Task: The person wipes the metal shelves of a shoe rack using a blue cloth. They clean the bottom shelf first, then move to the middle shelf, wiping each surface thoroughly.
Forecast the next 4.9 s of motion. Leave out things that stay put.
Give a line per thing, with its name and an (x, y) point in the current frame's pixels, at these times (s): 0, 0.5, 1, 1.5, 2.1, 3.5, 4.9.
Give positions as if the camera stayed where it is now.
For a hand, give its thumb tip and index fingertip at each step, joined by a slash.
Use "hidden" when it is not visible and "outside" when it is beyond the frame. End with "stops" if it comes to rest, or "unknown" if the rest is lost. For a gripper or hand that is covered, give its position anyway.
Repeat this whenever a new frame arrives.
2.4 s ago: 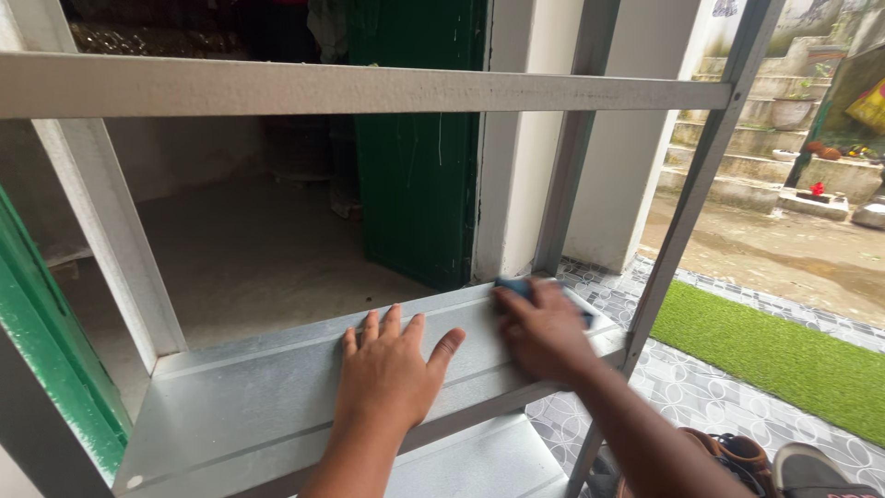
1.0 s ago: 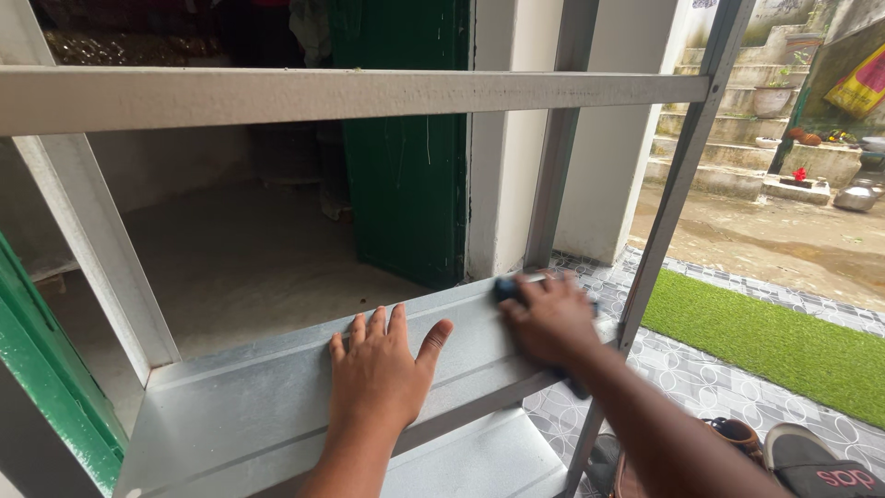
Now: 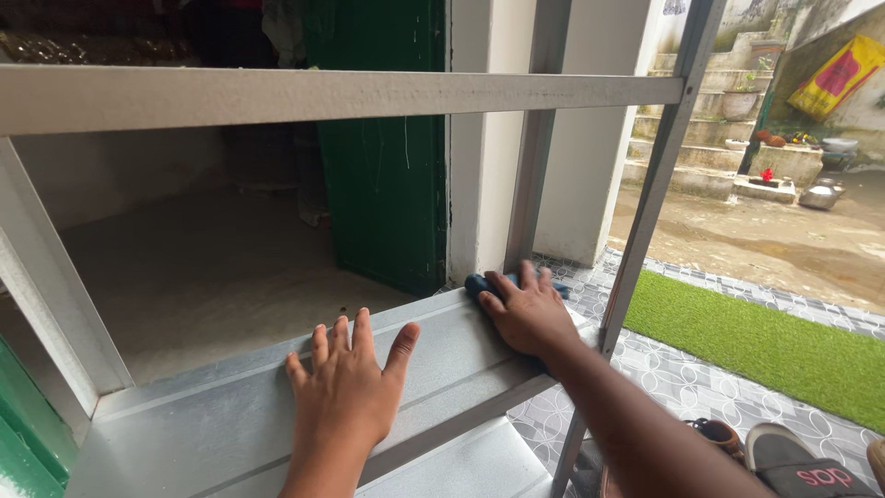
blue cloth: (509, 286) (396, 313) (363, 322) (383, 324) (252, 372) (411, 332) (426, 320)
left hand: (418, 333)/(362, 316) (398, 316)/(353, 300) (339, 346)/(288, 314) (247, 384)/(179, 361) (237, 377)/(183, 354) (259, 383)/(202, 364) (395, 362)/(360, 328)
right hand: (481, 294)/(490, 272) (362, 390)/(350, 328) (353, 352)/(351, 316) (347, 346)/(359, 310) (217, 456)/(206, 400) (405, 341)/(401, 311) (411, 338)/(416, 305)

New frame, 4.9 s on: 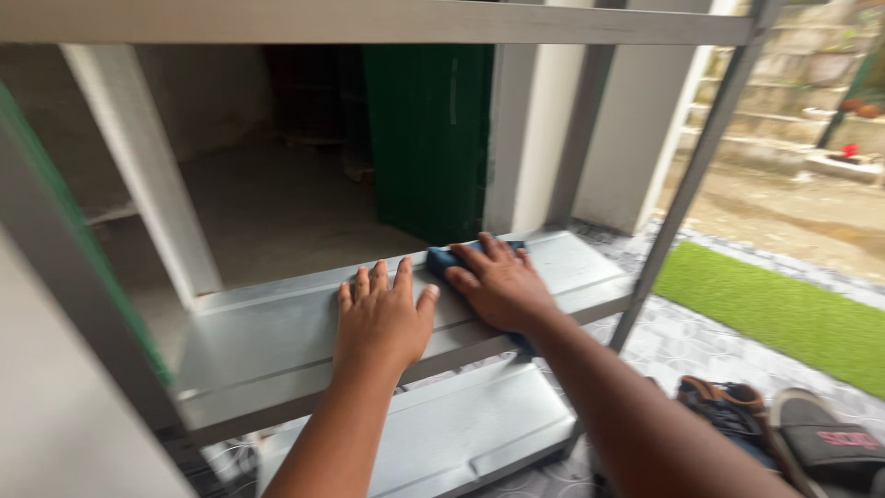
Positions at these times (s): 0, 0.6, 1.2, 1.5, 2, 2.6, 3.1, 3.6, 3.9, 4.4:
blue cloth: (463, 259) (500, 246) (478, 255) (438, 257) (547, 239) (434, 251) (406, 261) (334, 266) (323, 279) (430, 253)
left hand: (433, 291)/(402, 260) (448, 295)/(419, 266) (449, 269)/(397, 250) (429, 249)/(385, 238) (441, 257)/(393, 247) (421, 254)/(385, 247) (367, 296)/(322, 277) (349, 278)/(291, 255) (340, 271)/(295, 254) (347, 275)/(297, 258)
right hand: (449, 272)/(455, 245) (477, 259)/(486, 233) (453, 274)/(473, 243) (395, 315)/(392, 263) (527, 249)/(543, 227) (392, 291)/(395, 249) (382, 284)/(393, 252) (302, 315)/(308, 265) (308, 348)/(295, 302) (404, 271)/(424, 240)

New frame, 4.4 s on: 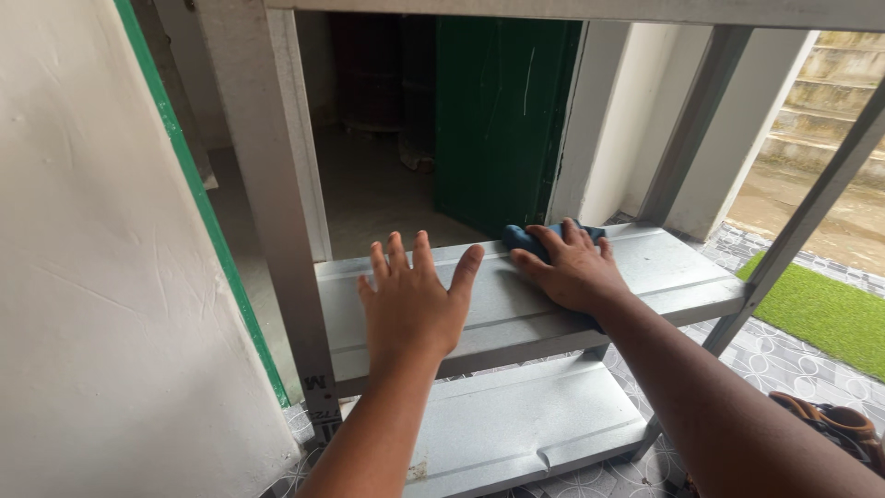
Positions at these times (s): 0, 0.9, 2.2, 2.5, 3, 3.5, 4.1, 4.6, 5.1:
blue cloth: (539, 239) (512, 267) (587, 239) (480, 256) (555, 250) (563, 251) (602, 236) (644, 244) (593, 244)
left hand: (481, 254)/(420, 236) (477, 261)/(423, 249) (485, 266)/(429, 255) (484, 267)/(429, 255) (483, 278)/(433, 265) (546, 269)/(518, 245) (555, 271)/(518, 250) stops
right hand: (515, 255)/(529, 226) (523, 288)/(513, 259) (564, 254)/(570, 230) (458, 289)/(460, 250) (552, 269)/(544, 243) (548, 270)/(545, 241) (585, 254)/(591, 227) (614, 260)/(632, 231) (579, 264)/(578, 234)

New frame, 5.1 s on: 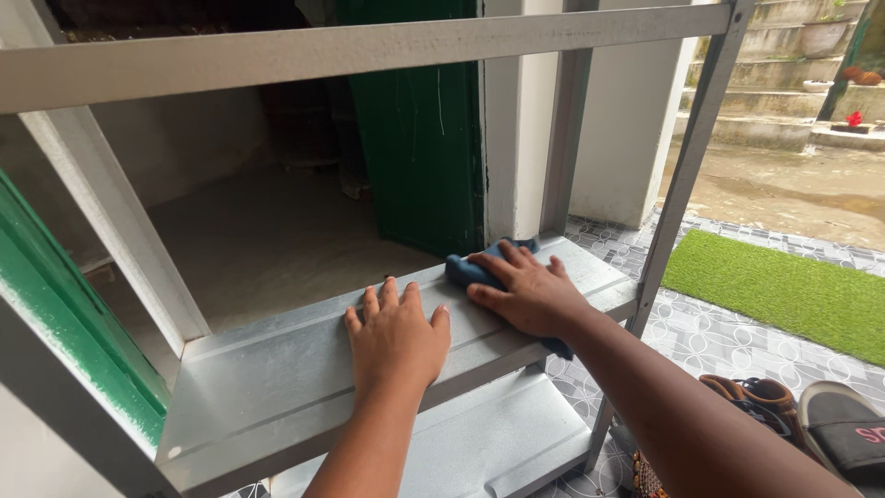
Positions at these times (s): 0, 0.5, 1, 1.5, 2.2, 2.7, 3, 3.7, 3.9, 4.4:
blue cloth: (484, 267) (505, 254) (547, 259) (559, 254) (491, 249) (458, 276) (445, 261) (411, 277) (403, 277) (389, 291)
left hand: (443, 307)/(410, 287) (439, 306)/(407, 286) (440, 304)/(409, 284) (445, 306)/(412, 288) (444, 304)/(410, 283) (440, 305)/(413, 284) (440, 285)/(405, 276) (418, 265)/(374, 258) (412, 292)/(375, 278) (316, 317)/(257, 299)
right hand: (470, 291)/(471, 258) (482, 279)/(495, 246) (529, 278)/(544, 245) (534, 276)/(556, 240) (471, 266)/(483, 238) (438, 309)/(450, 276) (428, 282)/(433, 256) (395, 369)/(392, 306) (387, 364)/(379, 296) (375, 337)/(379, 298)

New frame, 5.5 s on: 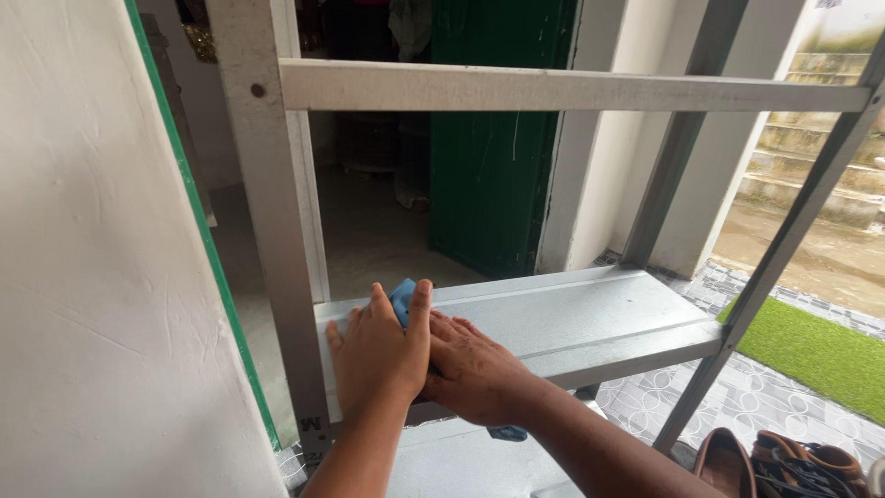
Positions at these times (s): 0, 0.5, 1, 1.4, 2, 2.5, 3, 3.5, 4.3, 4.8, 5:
blue cloth: (404, 300) (404, 301) (468, 306) (455, 283) (459, 303) (476, 296) (459, 308) (440, 291) (483, 293) (401, 295) (409, 308)
left hand: (426, 286)/(371, 288) (442, 289)/(372, 267) (437, 293)/(377, 273) (441, 297)/(376, 274) (431, 293)/(378, 287) (440, 297)/(384, 287) (433, 293)/(382, 286) (439, 298)/(381, 284) (430, 289)/(378, 281) (433, 294)/(380, 285) (433, 294)/(383, 288)
right hand: (403, 383)/(398, 335) (388, 347)/(391, 279) (483, 326)/(486, 289) (448, 308)/(463, 265) (462, 327)/(467, 292) (467, 319)/(493, 285) (457, 328)/(469, 290) (431, 313)/(454, 278) (477, 308)/(495, 275) (386, 364)/(388, 301) (415, 352)/(404, 309)

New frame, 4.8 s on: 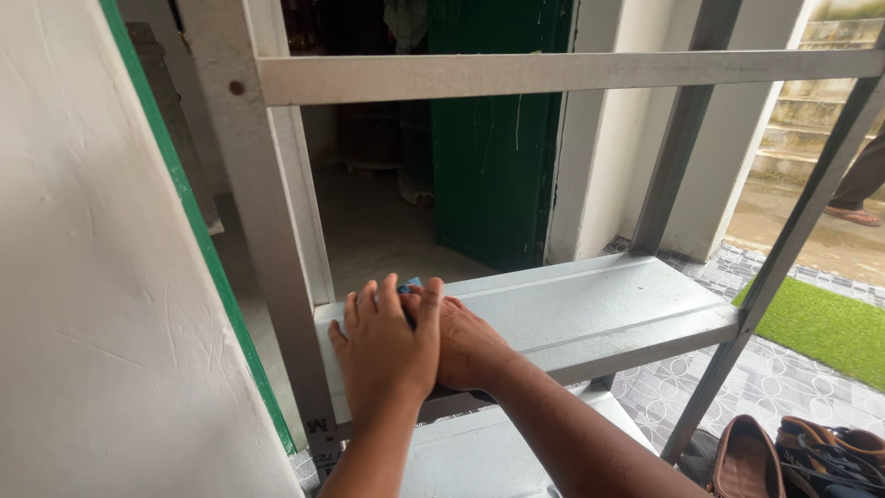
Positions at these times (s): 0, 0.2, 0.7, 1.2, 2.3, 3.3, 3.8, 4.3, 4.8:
blue cloth: (409, 290) (418, 303) (546, 277) (472, 297) (562, 272) (569, 273) (571, 276) (599, 266) (609, 269)
left hand: (442, 288)/(387, 281) (441, 288)/(390, 283) (454, 319)/(406, 305) (426, 321)/(406, 306) (428, 323)/(410, 303) (423, 324)/(407, 302) (561, 302)/(532, 283) stops
right hand: (396, 360)/(396, 297) (426, 348)/(413, 304) (541, 295)/(559, 281) (477, 322)/(488, 281) (562, 291)/(577, 278) (562, 291)/(574, 263) (574, 294)/(590, 262) (616, 288)/(608, 243) (605, 287)/(621, 257)

